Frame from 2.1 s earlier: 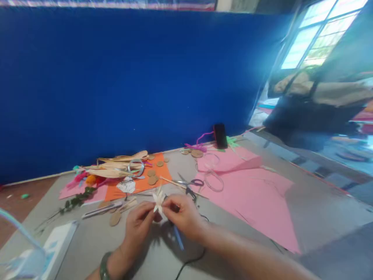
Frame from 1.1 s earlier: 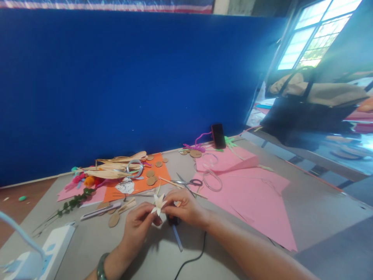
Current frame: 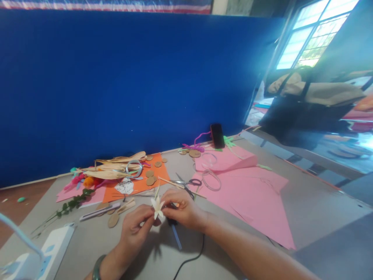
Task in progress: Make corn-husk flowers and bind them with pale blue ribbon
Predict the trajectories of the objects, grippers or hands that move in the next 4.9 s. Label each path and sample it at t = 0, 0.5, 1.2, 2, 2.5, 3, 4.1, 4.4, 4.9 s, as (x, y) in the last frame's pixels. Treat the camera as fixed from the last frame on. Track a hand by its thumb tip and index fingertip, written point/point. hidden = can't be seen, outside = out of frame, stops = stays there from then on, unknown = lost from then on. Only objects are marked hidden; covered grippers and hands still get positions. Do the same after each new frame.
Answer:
cream corn-husk flower: (157, 209) (157, 213) (156, 212) (157, 207) (157, 207) (158, 208) (161, 217) (161, 214) (158, 210)
right hand: (159, 211)/(160, 211) (160, 214)/(161, 209) (159, 213)/(160, 210) (162, 204)/(164, 209) (162, 207)/(165, 215) (162, 197)/(165, 205) (160, 207)/(161, 209) (163, 207)/(167, 211) (162, 206)/(167, 211)

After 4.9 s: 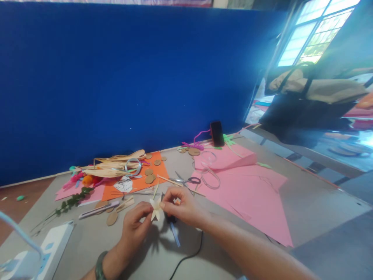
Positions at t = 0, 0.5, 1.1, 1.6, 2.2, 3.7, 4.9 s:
cream corn-husk flower: (157, 208) (156, 208) (152, 205) (148, 201) (146, 199) (154, 198) (156, 193)
left hand: (154, 212)/(157, 219) (154, 213)/(156, 218) (152, 210)/(153, 217) (149, 207)/(150, 211) (145, 206)/(147, 211) (155, 206)/(155, 212) (154, 204)/(158, 203)
right hand: (160, 205)/(165, 209) (161, 208)/(164, 215) (159, 206)/(158, 207) (155, 213)/(150, 210) (161, 222)/(147, 215) (154, 206)/(155, 208) (155, 200)/(156, 206)

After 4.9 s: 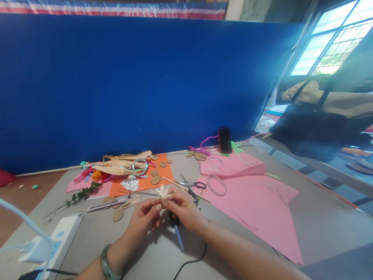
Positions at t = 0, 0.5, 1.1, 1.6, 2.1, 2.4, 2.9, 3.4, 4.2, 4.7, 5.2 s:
cream corn-husk flower: (163, 194) (161, 197) (162, 199) (163, 199) (162, 200) (166, 195) (166, 194) (164, 200) (161, 204) (159, 209) (162, 212)
left hand: (160, 205)/(163, 204) (161, 206)/(162, 213) (160, 206)/(159, 214) (162, 207)/(159, 209) unknown
right hand: (163, 201)/(163, 207) (161, 204)/(161, 214) (161, 205)/(163, 214) (162, 204)/(164, 212) (169, 201)/(165, 204) (171, 198)/(167, 201) (170, 198)/(169, 202) (170, 202)/(166, 204) (165, 208)/(164, 210) (162, 215)/(163, 219) (164, 219)/(163, 222)

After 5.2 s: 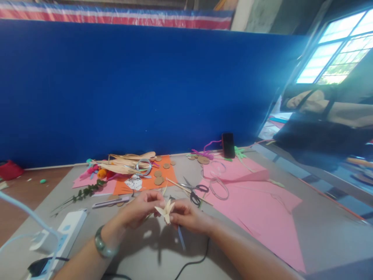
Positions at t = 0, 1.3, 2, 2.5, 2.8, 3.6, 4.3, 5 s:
cream corn-husk flower: (166, 212) (164, 223) (161, 240) (167, 203) (175, 191) (174, 192) (177, 189) (175, 191)
left hand: (166, 204)/(162, 207) (163, 207)/(164, 207) (168, 230)/(169, 230) (159, 190)/(163, 187) (149, 190)/(151, 193) (148, 186)/(149, 195) (156, 188)/(152, 187) (159, 189)/(152, 190)
right hand: (169, 218)/(167, 221) (169, 228)/(167, 230) (166, 245)/(165, 247) (169, 209)/(170, 214) (178, 192)/(177, 195) stops

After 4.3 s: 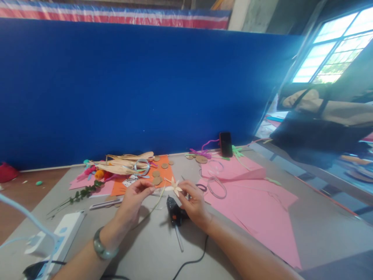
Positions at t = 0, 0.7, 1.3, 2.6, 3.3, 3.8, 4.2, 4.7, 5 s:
cream corn-husk flower: (175, 188) (173, 191) (169, 195) (167, 197) (165, 201) (163, 208) (162, 215) stops
left hand: (154, 188)/(150, 187) (157, 189)/(150, 190) (161, 193)/(159, 199) (163, 195)/(161, 197) (163, 198)/(160, 204) (163, 195)/(161, 195) (163, 202)/(159, 207) (165, 207)/(164, 208) (164, 205)/(161, 211)
right hand: (177, 191)/(176, 194) (178, 192)/(175, 193) (176, 196)/(173, 198) (170, 200)/(170, 204) (171, 201)/(170, 204) (168, 206)/(166, 207) (166, 213)/(165, 216) (164, 223)/(167, 224) (165, 222)/(166, 224)

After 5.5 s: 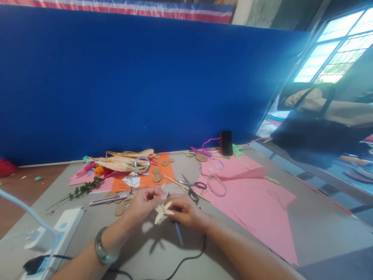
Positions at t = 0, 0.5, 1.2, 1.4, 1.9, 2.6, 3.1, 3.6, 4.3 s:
cream corn-husk flower: (164, 211) (170, 192) (168, 195) (168, 195) (169, 192) (168, 198) stops
left hand: (165, 195)/(163, 200) (169, 199)/(168, 208) (168, 202)/(166, 212) (167, 202)/(165, 209) (167, 201)/(163, 208) (169, 201)/(165, 197) (167, 204)/(164, 205) stops
right hand: (166, 212)/(167, 216) (174, 194)/(174, 199) (174, 197)/(172, 200) (175, 196)/(171, 198) (174, 194)/(173, 197) (170, 201)/(171, 205) (173, 202)/(172, 206) stops

